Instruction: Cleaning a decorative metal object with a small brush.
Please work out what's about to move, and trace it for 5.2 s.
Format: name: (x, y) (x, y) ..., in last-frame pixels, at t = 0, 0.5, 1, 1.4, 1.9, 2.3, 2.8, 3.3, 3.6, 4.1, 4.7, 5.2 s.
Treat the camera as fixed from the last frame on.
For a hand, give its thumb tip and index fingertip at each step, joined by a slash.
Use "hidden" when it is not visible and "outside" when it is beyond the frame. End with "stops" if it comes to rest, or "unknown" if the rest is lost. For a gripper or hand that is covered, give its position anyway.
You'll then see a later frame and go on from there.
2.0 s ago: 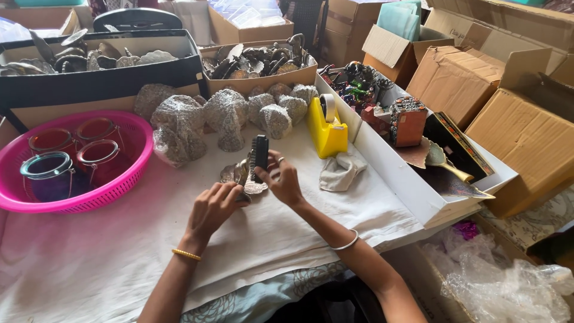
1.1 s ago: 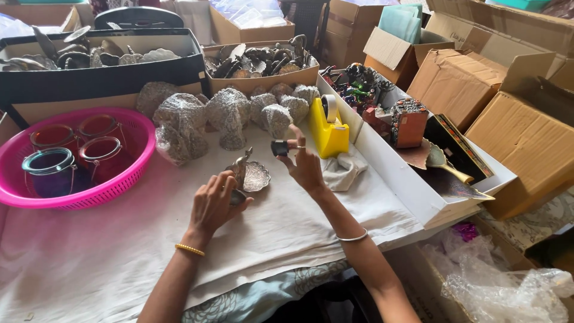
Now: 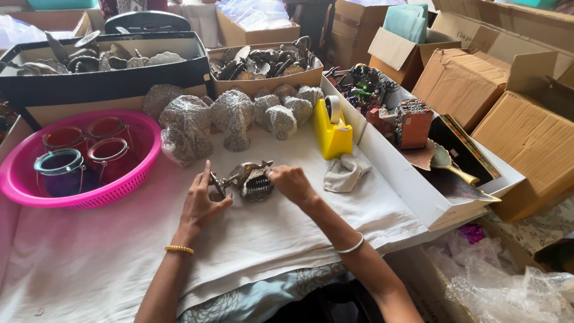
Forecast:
small black brush: (260, 183) (260, 182) (273, 168) (262, 173) (261, 183) (261, 182) (266, 172) (259, 174) (270, 174) (265, 172) (265, 175) (260, 176)
left hand: (229, 200)/(204, 161) (229, 198)/(206, 158) (220, 193)/(201, 160) (219, 187)/(214, 164) (221, 190)/(215, 159) (210, 185)/(222, 163) (210, 185)/(222, 163) (214, 184)/(219, 163) (201, 188)/(222, 164) (205, 186)/(223, 164) stops
right hand: (271, 175)/(269, 175) (273, 174)/(270, 175) (273, 175)/(274, 162) (267, 182)/(267, 169) (268, 189)/(267, 174) (268, 188)/(268, 173) (272, 181)/(272, 169) (265, 184)/(263, 168) (273, 185)/(272, 170) (269, 181)/(269, 167) (269, 183)/(265, 169) (267, 183)/(262, 170)

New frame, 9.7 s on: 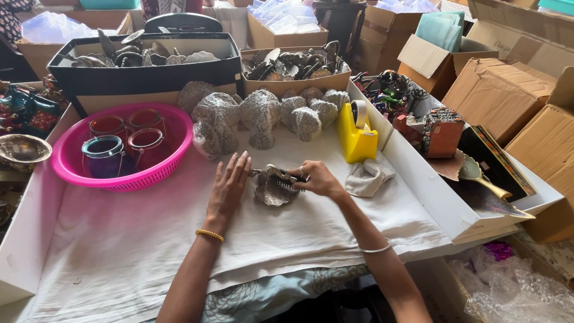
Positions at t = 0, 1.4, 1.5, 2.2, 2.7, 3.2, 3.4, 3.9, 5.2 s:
small black brush: (289, 179) (294, 176) (294, 180) (297, 178) (289, 184) (300, 181) (298, 188) (292, 193) (303, 177)
left hand: (237, 179)/(250, 158) (247, 193)/(243, 161) (251, 191)/(242, 161) (267, 202)/(239, 166) (265, 206)/(244, 167) stops
right hand: (294, 187)/(289, 171) (301, 182)/(297, 168) (301, 187)/(295, 172) (299, 184)/(299, 168) (296, 190)/(294, 173) (302, 190)/(300, 174) (304, 193)/(301, 177) (301, 196)/(297, 180) (311, 184)/(305, 170)

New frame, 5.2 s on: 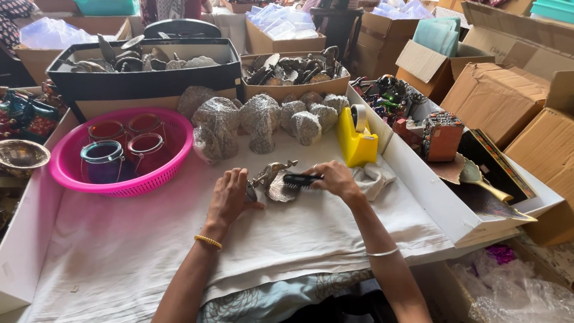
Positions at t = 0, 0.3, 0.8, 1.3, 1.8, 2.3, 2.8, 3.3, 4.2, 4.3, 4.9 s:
small black brush: (302, 180) (298, 183) (290, 187) (294, 184) (286, 186) (286, 188) (287, 189) (286, 188) (288, 179) (297, 187) (294, 185)
right hand: (310, 188)/(303, 174) (308, 180)/(299, 172) (300, 180)/(291, 176) (304, 180)/(296, 171) (297, 188)/(288, 176) (292, 188)/(284, 178) (295, 190)/(288, 179) (297, 188)/(289, 176) (299, 183)/(294, 172) (305, 187)/(294, 176) (304, 185)/(297, 176)

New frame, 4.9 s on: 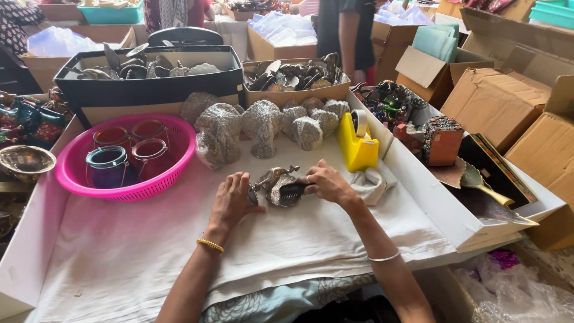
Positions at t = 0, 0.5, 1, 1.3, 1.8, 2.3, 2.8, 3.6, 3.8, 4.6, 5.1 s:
ornate silver metal figurine with scalloped dish: (274, 187) (276, 185) (276, 185) (276, 186) (277, 186) (276, 185) (264, 172) (268, 172) stops
small black brush: (295, 189) (296, 192) (303, 186) (300, 192) (304, 193) (301, 194) (317, 160) (301, 162) (295, 164) (300, 161) (302, 165)
left hand: (266, 212)/(247, 174) (267, 211)/(248, 174) (266, 211)/(248, 174) (266, 212)/(248, 175) (267, 211)/(247, 175) (267, 205)/(246, 173) (262, 191)/(237, 170) (260, 181)/(239, 178) (258, 180)/(240, 182) (254, 183)/(241, 178) (265, 195)/(242, 178)
right hand: (305, 190)/(298, 180) (305, 194)/(296, 181) (310, 188)/(299, 181) (307, 192)/(295, 183) (310, 198)/(298, 187) (308, 197)/(297, 187) (321, 165)/(318, 151) (299, 170)/(305, 150) (297, 172)/(302, 153) (301, 166)/(305, 156) (302, 169)/(304, 165)

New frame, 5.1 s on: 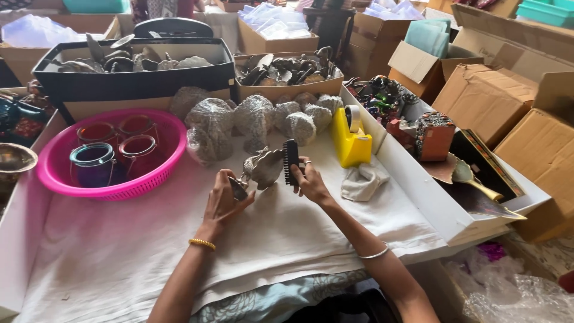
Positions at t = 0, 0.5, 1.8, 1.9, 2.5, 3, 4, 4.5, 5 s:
ornate silver metal figurine with scalloped dish: (258, 171) (247, 160) (259, 174) (258, 173) (257, 175) (260, 178) (252, 169) stops
small black brush: (291, 162) (278, 172) (281, 156) (276, 162) (267, 162) (271, 156) (285, 161) (273, 184) (274, 179)
left hand: (254, 193)/(231, 176) (241, 174)/(228, 178) (252, 182)/(233, 182) (252, 182)/(233, 182) (252, 184)/(235, 182) (251, 184)/(235, 182) (239, 178)/(231, 181) stops
right hand: (291, 166)/(294, 162) (279, 177)/(283, 172) (277, 167)/(285, 141) (275, 173)/(281, 147) (264, 174)/(267, 149) (271, 163)/(277, 139) (285, 172)/(286, 146) (277, 191)/(267, 169) (277, 186)/(272, 162)

